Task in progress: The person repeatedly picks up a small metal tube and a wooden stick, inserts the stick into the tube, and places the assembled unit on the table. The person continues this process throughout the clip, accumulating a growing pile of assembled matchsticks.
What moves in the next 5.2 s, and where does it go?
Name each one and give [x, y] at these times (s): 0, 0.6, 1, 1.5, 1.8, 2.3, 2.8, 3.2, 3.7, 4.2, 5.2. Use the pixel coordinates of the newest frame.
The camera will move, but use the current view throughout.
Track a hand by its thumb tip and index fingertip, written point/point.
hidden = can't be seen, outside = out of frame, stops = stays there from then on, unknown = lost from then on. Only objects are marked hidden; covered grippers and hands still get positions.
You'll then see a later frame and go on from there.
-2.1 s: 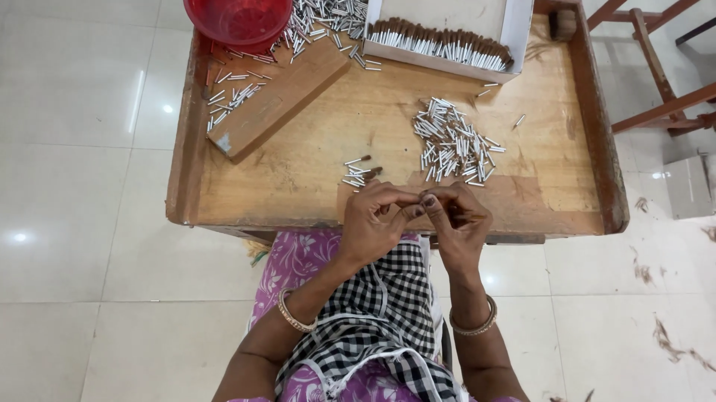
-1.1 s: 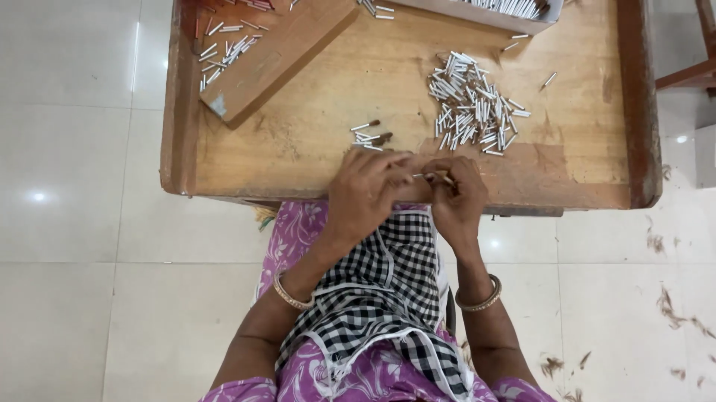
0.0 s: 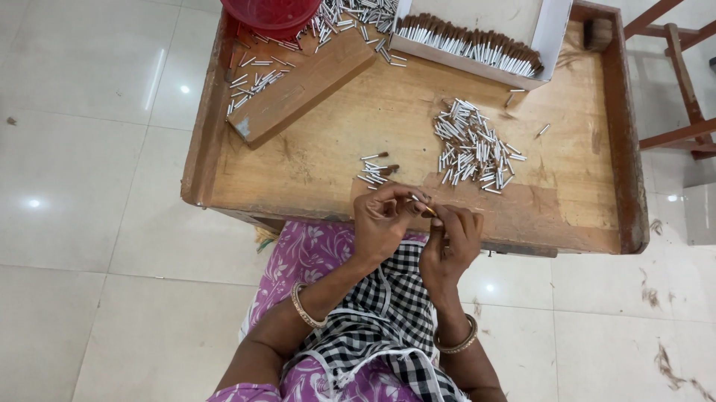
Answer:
thin wooden stick with yellow tip: [432, 212] [491, 226] [466, 192] [441, 158] [453, 193] [445, 207] [463, 210] [479, 212] [436, 188] [445, 186] [437, 205]
small metal tube with brown bristles: [416, 199] [438, 216] [426, 207] [378, 181] hidden hidden hidden hidden hidden hidden hidden
small metal tube with brown bristles: hidden hidden hidden hidden [438, 192] [418, 194] [437, 198] [431, 208] [394, 181] hidden hidden
small metal tube with brown bristles: hidden hidden hidden hidden hidden hidden hidden hidden hidden [431, 192] [412, 183]
left hand: [424, 201]/[424, 199] [425, 224]/[437, 211] [425, 215]/[426, 210] [387, 184]/[389, 168] [434, 194]/[432, 183] [427, 198]/[426, 192] [428, 206]/[434, 196] [425, 214]/[432, 204] [386, 190]/[393, 178] [422, 194]/[427, 183] [419, 190]/[420, 183]
right hand: [444, 218]/[440, 207] [451, 212]/[448, 213] [433, 222]/[429, 218] [440, 167]/[449, 160] [443, 197]/[443, 188] [459, 212]/[450, 206] [454, 209]/[454, 204] [449, 205]/[441, 203] [435, 193]/[434, 186] [452, 195]/[447, 179] [447, 212]/[442, 205]

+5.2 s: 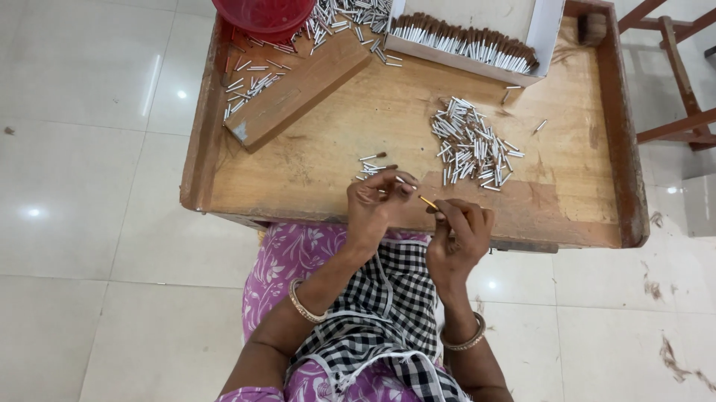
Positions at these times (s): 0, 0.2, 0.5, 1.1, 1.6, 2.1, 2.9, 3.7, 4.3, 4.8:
thin wooden stick with yellow tip: [432, 204] [435, 206] [435, 212] [478, 234] [469, 222] [421, 235] hidden [445, 204] [460, 205] [437, 205]
small metal tube with brown bristles: [406, 183] [406, 188] [410, 198] [432, 220] [432, 202] [402, 204] [419, 207] hidden hidden hidden
left hand: [413, 190]/[414, 183] [410, 193]/[412, 186] [422, 202]/[419, 199] [424, 227]/[431, 217] [412, 215]/[426, 198] [411, 216]/[413, 217] [408, 217]/[417, 209] [425, 198]/[428, 186] [420, 193]/[419, 189] [421, 197]/[421, 194]
right hand: [442, 211]/[437, 204] [453, 215]/[444, 206] [450, 218]/[439, 207] [437, 212]/[437, 212] [442, 204]/[439, 207] [422, 218]/[424, 216] [432, 208]/[431, 204] [451, 199]/[445, 189] [440, 209]/[449, 197] [450, 213]/[441, 205]

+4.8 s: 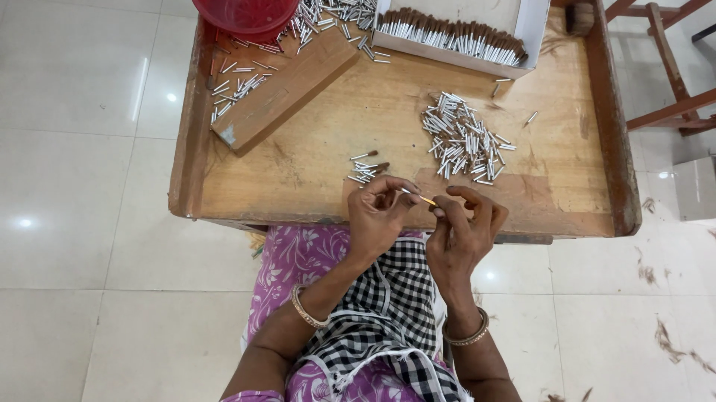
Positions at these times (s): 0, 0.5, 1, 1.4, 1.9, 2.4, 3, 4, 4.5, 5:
thin wooden stick with yellow tip: [431, 202] [472, 224] [449, 199] [435, 183] [458, 195] [436, 198] hidden [435, 169] [453, 201] [428, 200]
small metal tube with brown bristles: [409, 193] [424, 206] [413, 196] [379, 167] hidden hidden hidden hidden hidden hidden
small metal tube with brown bristles: hidden hidden hidden hidden [440, 192] [409, 187] [424, 203] [367, 176] hidden hidden
small metal tube with brown bristles: hidden hidden hidden hidden hidden hidden hidden hidden [434, 194] [407, 190]
left hand: [414, 194]/[414, 191] [417, 216]/[423, 205] [417, 207]/[422, 204] [372, 181]/[379, 168] [430, 194]/[429, 183] [416, 191]/[415, 183] [416, 210]/[420, 203] [353, 180]/[362, 166] [423, 188]/[423, 185] [413, 193]/[413, 190]
right hand: [444, 209]/[435, 202] [430, 204]/[428, 200] [445, 207]/[440, 187] [434, 191]/[429, 186] [446, 193]/[445, 184] [455, 206]/[444, 199] [439, 204]/[438, 189] [437, 176]/[441, 165] [442, 197]/[445, 183] [444, 207]/[436, 201]

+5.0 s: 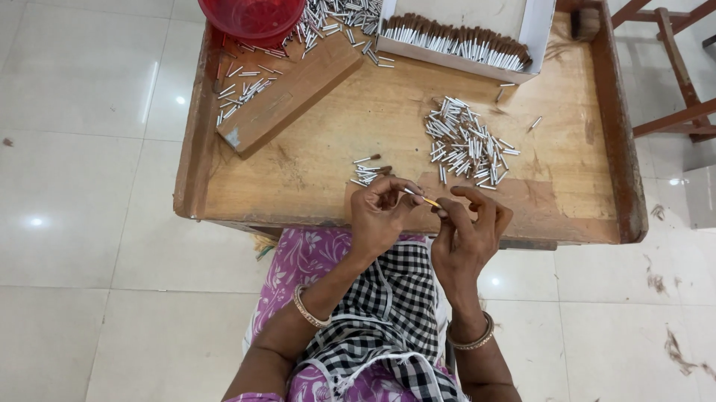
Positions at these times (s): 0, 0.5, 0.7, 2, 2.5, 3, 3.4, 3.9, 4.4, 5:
thin wooden stick with yellow tip: [433, 203] [477, 223] [483, 212] [458, 204] [436, 204] [464, 219] [488, 233] [485, 212] [423, 219] [458, 206]
small metal tube with brown bristles: [412, 193] [427, 211] [427, 209] hidden hidden hidden hidden hidden hidden hidden
small metal tube with brown bristles: hidden hidden hidden [437, 195] [411, 191] [413, 187] [431, 216] [430, 205] [385, 188] hidden
left hand: [418, 196]/[418, 193] [418, 220]/[425, 208] [418, 215]/[424, 205] [424, 188]/[426, 187] [419, 194]/[417, 190] [411, 197]/[413, 185] [422, 222]/[431, 212] [419, 211]/[426, 203] [382, 201]/[396, 195] [422, 192]/[423, 187]
right hand: [449, 210]/[441, 204] [432, 207]/[432, 204] [437, 208]/[434, 206] [450, 200]/[447, 189] [451, 212]/[442, 204] [443, 204]/[434, 207] [438, 210]/[436, 214] [451, 206]/[441, 206] [427, 208]/[423, 208] [447, 202]/[449, 186]

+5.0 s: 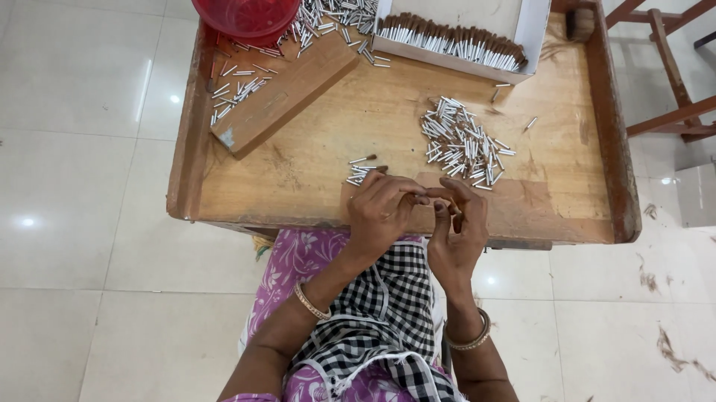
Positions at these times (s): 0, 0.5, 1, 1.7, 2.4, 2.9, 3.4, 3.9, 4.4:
thin wooden stick with yellow tip: [453, 205] [427, 204] [472, 222] [443, 182] [441, 182] [457, 192] [435, 196] [438, 190] hidden
small metal tube with brown bristles: [428, 198] [405, 193] [422, 212] [378, 180] hidden hidden hidden hidden hidden
small metal tube with brown bristles: hidden hidden hidden hidden hidden [432, 189] [409, 182] [412, 171] [433, 183]
left hand: [417, 192]/[418, 188] [413, 197]/[412, 192] [412, 220]/[421, 211] [365, 186]/[377, 173] [412, 194]/[421, 169] [411, 187]/[424, 176] [415, 185]/[414, 177] [417, 175]/[418, 164] [424, 193]/[427, 181]
right hand: [442, 202]/[444, 186] [445, 209]/[435, 204] [428, 206]/[427, 207] [446, 189]/[446, 181] [439, 187]/[442, 176] [442, 192]/[451, 188] [452, 204]/[445, 194] [451, 201]/[446, 193] [440, 188]/[450, 171]

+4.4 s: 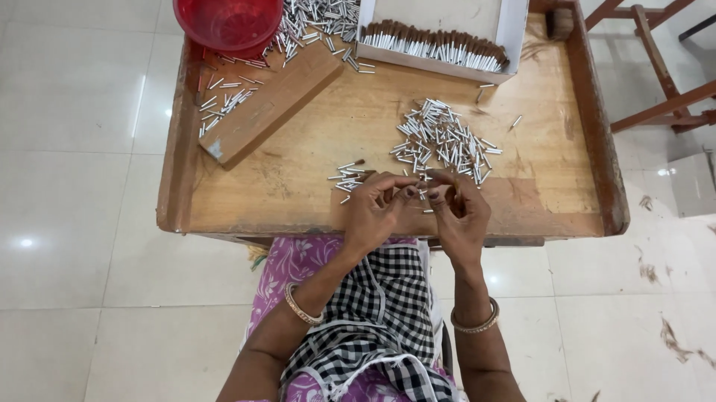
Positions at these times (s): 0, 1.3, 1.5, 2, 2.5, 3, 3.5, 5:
thin wooden stick with yellow tip: hidden [444, 199] [452, 205] [437, 210] [421, 215] [442, 218] [465, 220] [416, 207]
small metal tube with brown bristles: [422, 183] [363, 178] hidden hidden hidden hidden hidden hidden
small metal tube with brown bristles: [428, 211] [434, 205] [433, 207] [395, 197] [398, 206] [410, 207] [417, 216] hidden
left hand: [414, 193]/[416, 181] [351, 182]/[364, 166] [419, 216]/[417, 196] [397, 198]/[396, 192] [406, 207]/[403, 205] [403, 216]/[410, 209] [400, 220]/[414, 210] [397, 199]/[397, 194]
right hand: [429, 188]/[438, 170] [453, 210]/[445, 203] [441, 207]/[436, 205] [435, 219]/[437, 201] [438, 221]/[428, 214] [424, 214]/[427, 199] [429, 210]/[420, 206] [435, 214]/[425, 207]

